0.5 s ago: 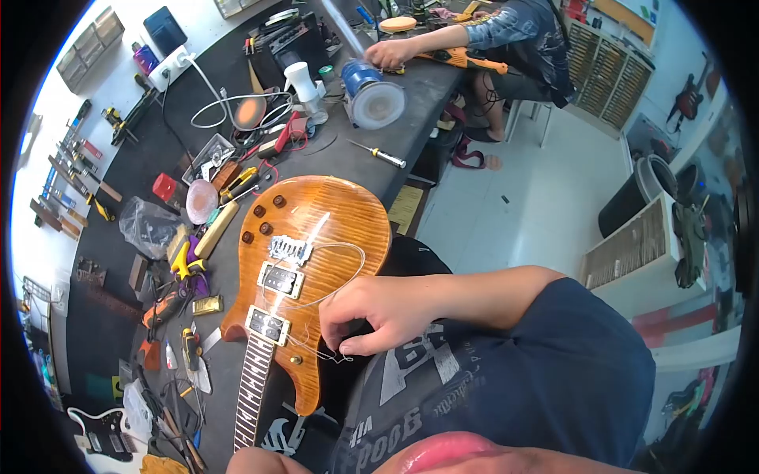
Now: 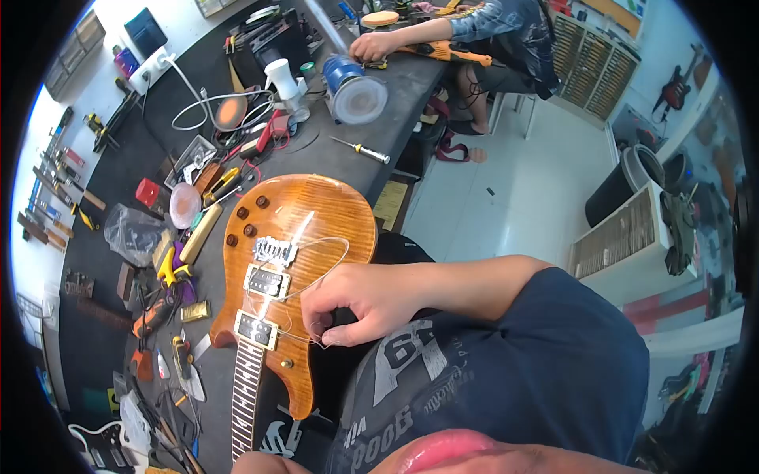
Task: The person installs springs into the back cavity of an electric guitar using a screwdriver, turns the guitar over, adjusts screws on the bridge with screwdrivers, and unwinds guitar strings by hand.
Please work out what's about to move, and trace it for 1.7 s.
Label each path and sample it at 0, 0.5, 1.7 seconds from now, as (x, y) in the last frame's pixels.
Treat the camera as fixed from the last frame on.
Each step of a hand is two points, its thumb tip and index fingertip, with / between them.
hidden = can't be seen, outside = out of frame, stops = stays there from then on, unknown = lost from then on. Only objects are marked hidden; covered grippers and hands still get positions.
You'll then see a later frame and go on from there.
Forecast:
loose guitar strings: (330, 271) (338, 267) (339, 330)
left hand: (294, 348)/(271, 335) (298, 345)/(276, 332) (235, 425)/(222, 411)
right hand: (331, 343)/(324, 335) (339, 343)/(333, 336) (401, 372)/(397, 370)

